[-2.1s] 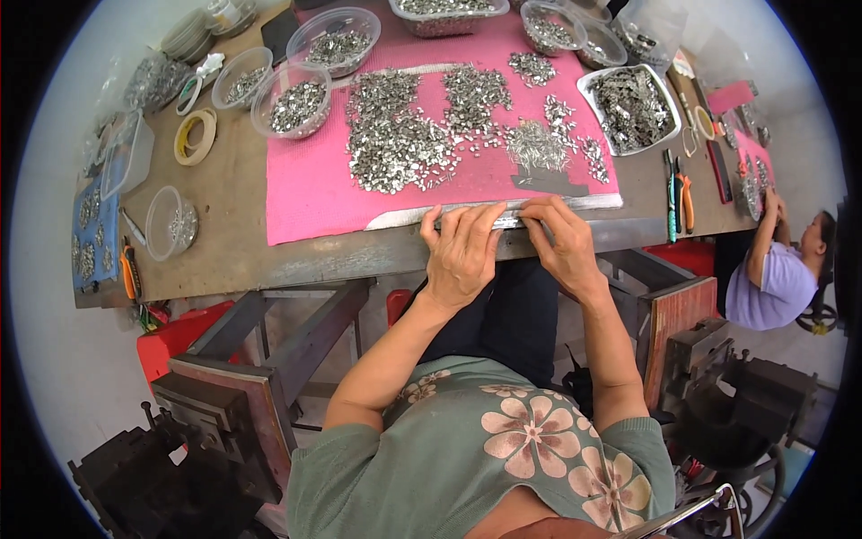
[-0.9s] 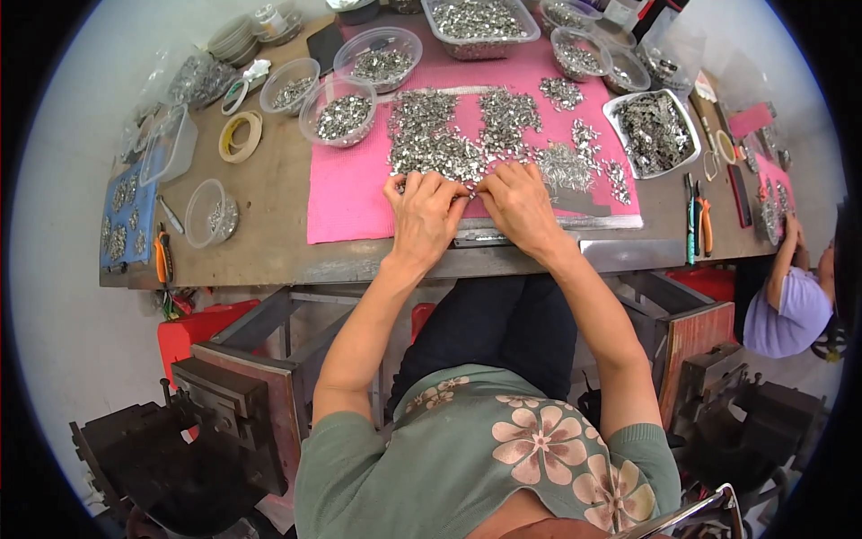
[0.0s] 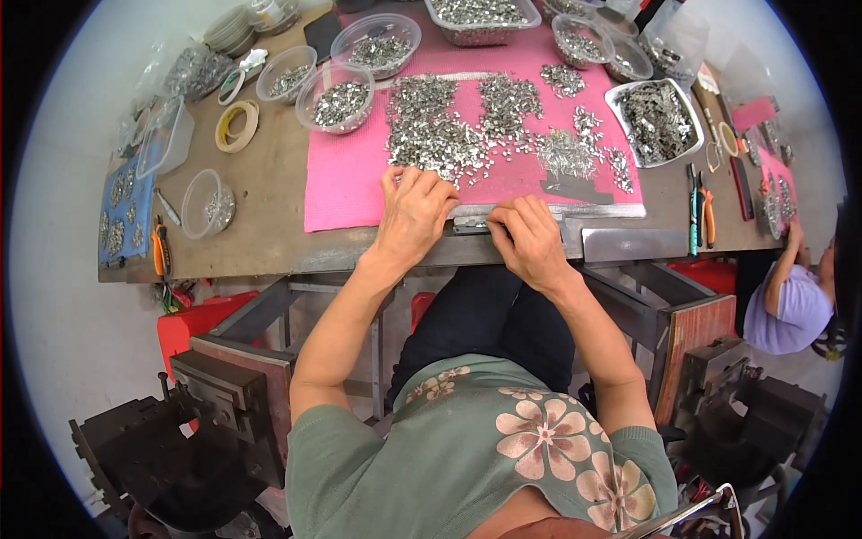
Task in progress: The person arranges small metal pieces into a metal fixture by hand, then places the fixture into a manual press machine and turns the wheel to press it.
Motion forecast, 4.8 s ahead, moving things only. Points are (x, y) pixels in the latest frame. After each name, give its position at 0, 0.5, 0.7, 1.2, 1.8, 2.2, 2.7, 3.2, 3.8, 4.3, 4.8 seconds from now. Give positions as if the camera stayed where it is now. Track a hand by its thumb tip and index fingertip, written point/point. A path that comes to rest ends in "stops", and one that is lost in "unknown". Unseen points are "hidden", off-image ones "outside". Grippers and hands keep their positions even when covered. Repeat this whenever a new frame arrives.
left hand: (454, 201)/(452, 196) (469, 219)/(468, 215) (474, 224)/(474, 219) (476, 227)/(475, 219) (471, 184)/(468, 175) (474, 196)/(473, 192) (482, 225)/(486, 216) (486, 227)/(488, 218) (486, 226)/(487, 217) stops
right hand: (493, 224)/(497, 218) (491, 197)/(486, 188) (480, 179)/(477, 174) (483, 180)/(483, 176) (492, 174)/(493, 173) (487, 180)/(491, 176) (506, 192)/(504, 188) (505, 195)/(509, 190) (508, 219)/(512, 215) (504, 223)/(506, 218) (504, 226)/(506, 220)

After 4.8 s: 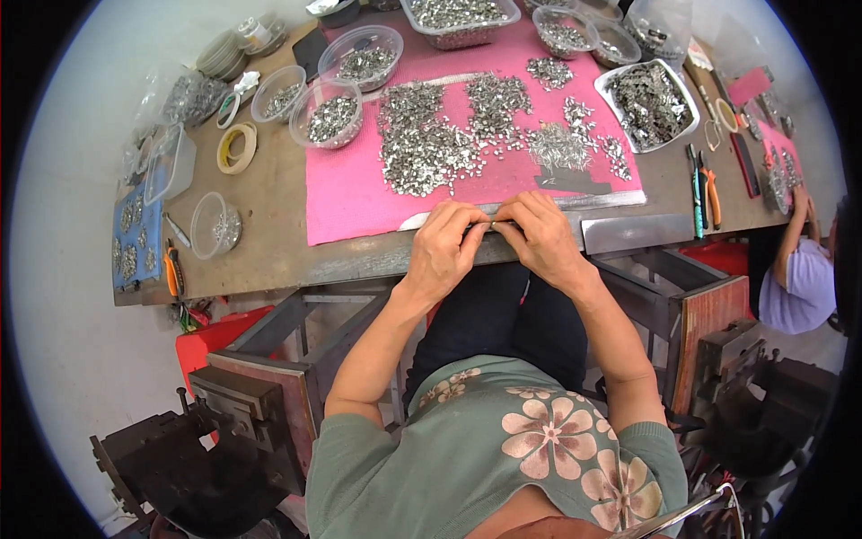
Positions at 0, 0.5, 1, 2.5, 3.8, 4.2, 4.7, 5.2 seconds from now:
left hand: (478, 224)/(479, 214) (484, 225)/(484, 216) (482, 233)/(481, 223) (472, 183)/(484, 172) (459, 196)/(460, 190) (455, 200)/(454, 195) (465, 203)/(467, 197) (499, 222)/(498, 215)
right hand: (502, 224)/(503, 218) (551, 206)/(554, 201) (568, 202)/(569, 201) (535, 192)/(533, 187) (506, 218)/(508, 216) (503, 219)/(505, 215) (496, 186)/(496, 180) (519, 219)/(523, 212)

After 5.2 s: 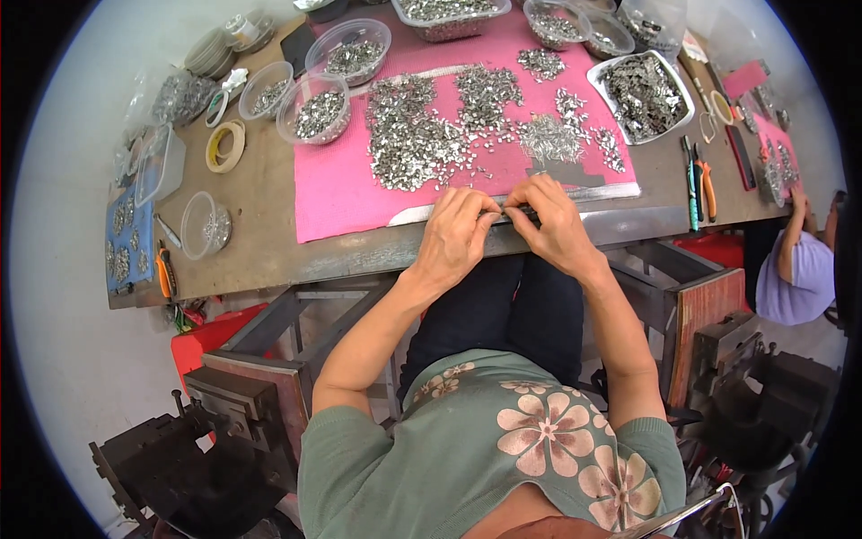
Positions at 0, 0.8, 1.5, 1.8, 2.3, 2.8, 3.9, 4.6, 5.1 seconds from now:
left hand: (490, 216)/(489, 209) (470, 186)/(468, 181) (474, 190)/(473, 187) (483, 201)/(483, 198) (498, 212)/(499, 206) (504, 220)/(503, 213) (487, 180)/(487, 177) (504, 214)/(504, 209) (506, 217)/(506, 209)
right hand: (511, 213)/(515, 206) (511, 214)/(515, 208) (510, 214)/(514, 208) (509, 217)/(511, 207) (536, 199)/(533, 190) (539, 198)/(537, 192) (512, 89)/(512, 88) (505, 161)/(506, 156) (530, 169)/(526, 162)

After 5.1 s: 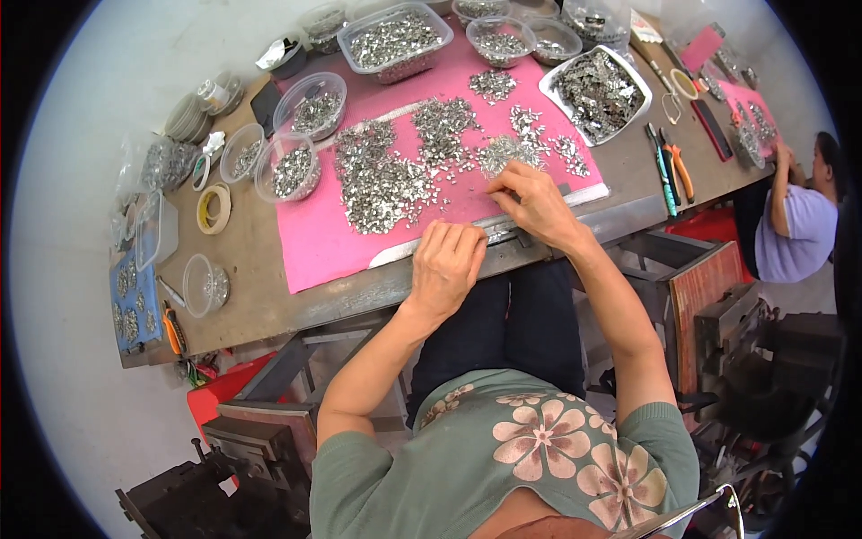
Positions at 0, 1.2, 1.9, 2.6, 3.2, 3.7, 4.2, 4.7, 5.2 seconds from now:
left hand: (479, 242)/(477, 235) (474, 190)/(472, 186) (472, 196)/(472, 192) (479, 233)/(478, 227) (483, 241)/(484, 233) (478, 252)/(474, 219) (474, 249)/(474, 219) (487, 237)/(481, 212) (485, 182)/(485, 178)
right hand: (497, 192)/(491, 186) (504, 231)/(503, 226) (494, 136)/(493, 132) (496, 208)/(501, 206) (496, 209)/(500, 203) (500, 218)/(503, 213) (498, 233)/(501, 229) (524, 215)/(519, 203) (520, 200)/(514, 194)

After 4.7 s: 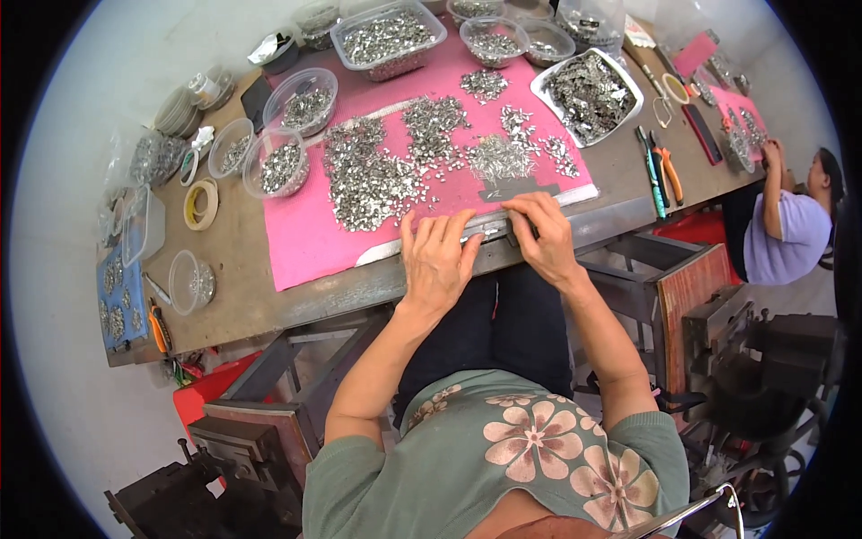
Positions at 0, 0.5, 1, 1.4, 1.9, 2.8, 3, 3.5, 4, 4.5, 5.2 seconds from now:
left hand: (476, 236)/(470, 210) (474, 181)/(475, 177) (467, 185)/(472, 177) (466, 185)/(464, 177) (473, 184)/(475, 178) (459, 229)/(456, 225) (468, 231)/(464, 227) (473, 232)/(468, 227) (479, 234)/(475, 229) (475, 239)/(473, 230) (464, 247)/(463, 228)
right hand: (514, 214)/(508, 202) (509, 200)/(503, 193) (512, 197)/(507, 190) (501, 194)/(509, 190) (515, 188)/(514, 183) (493, 228)/(495, 225) (494, 229)/(493, 224) (495, 229)/(495, 224) (500, 225)/(498, 222) (496, 228)/(496, 224) (507, 213)/(502, 203)

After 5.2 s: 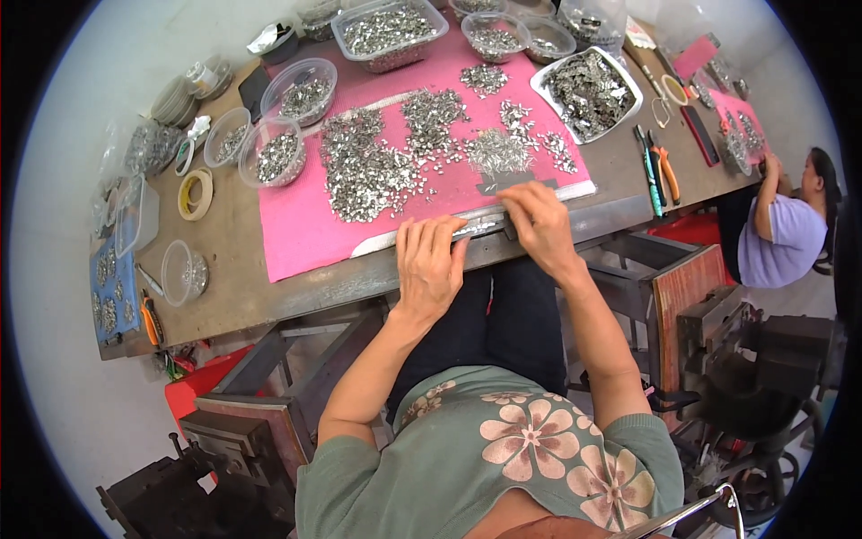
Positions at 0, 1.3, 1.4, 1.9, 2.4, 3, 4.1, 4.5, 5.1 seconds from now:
long dark metal fixture bar: (467, 230) (467, 230) (467, 230) (467, 230) (469, 234) (463, 235) (460, 237) (467, 225) (675, 296)
left hand: (461, 240)/(460, 221) (468, 238)/(461, 218) (468, 238)/(461, 218) (465, 236)/(463, 214) (463, 236)/(476, 216) (469, 236)/(468, 209) (469, 239)/(469, 211) (427, 248)/(408, 220) (612, 249)/(625, 227)
right hand: (504, 207)/(499, 196) (489, 224)/(492, 221) (489, 227)/(490, 223) (506, 223)/(504, 204) (511, 238)/(508, 206) (493, 228)/(491, 221) (504, 231)/(492, 220) (522, 241)/(508, 198) (650, 325)/(670, 306)

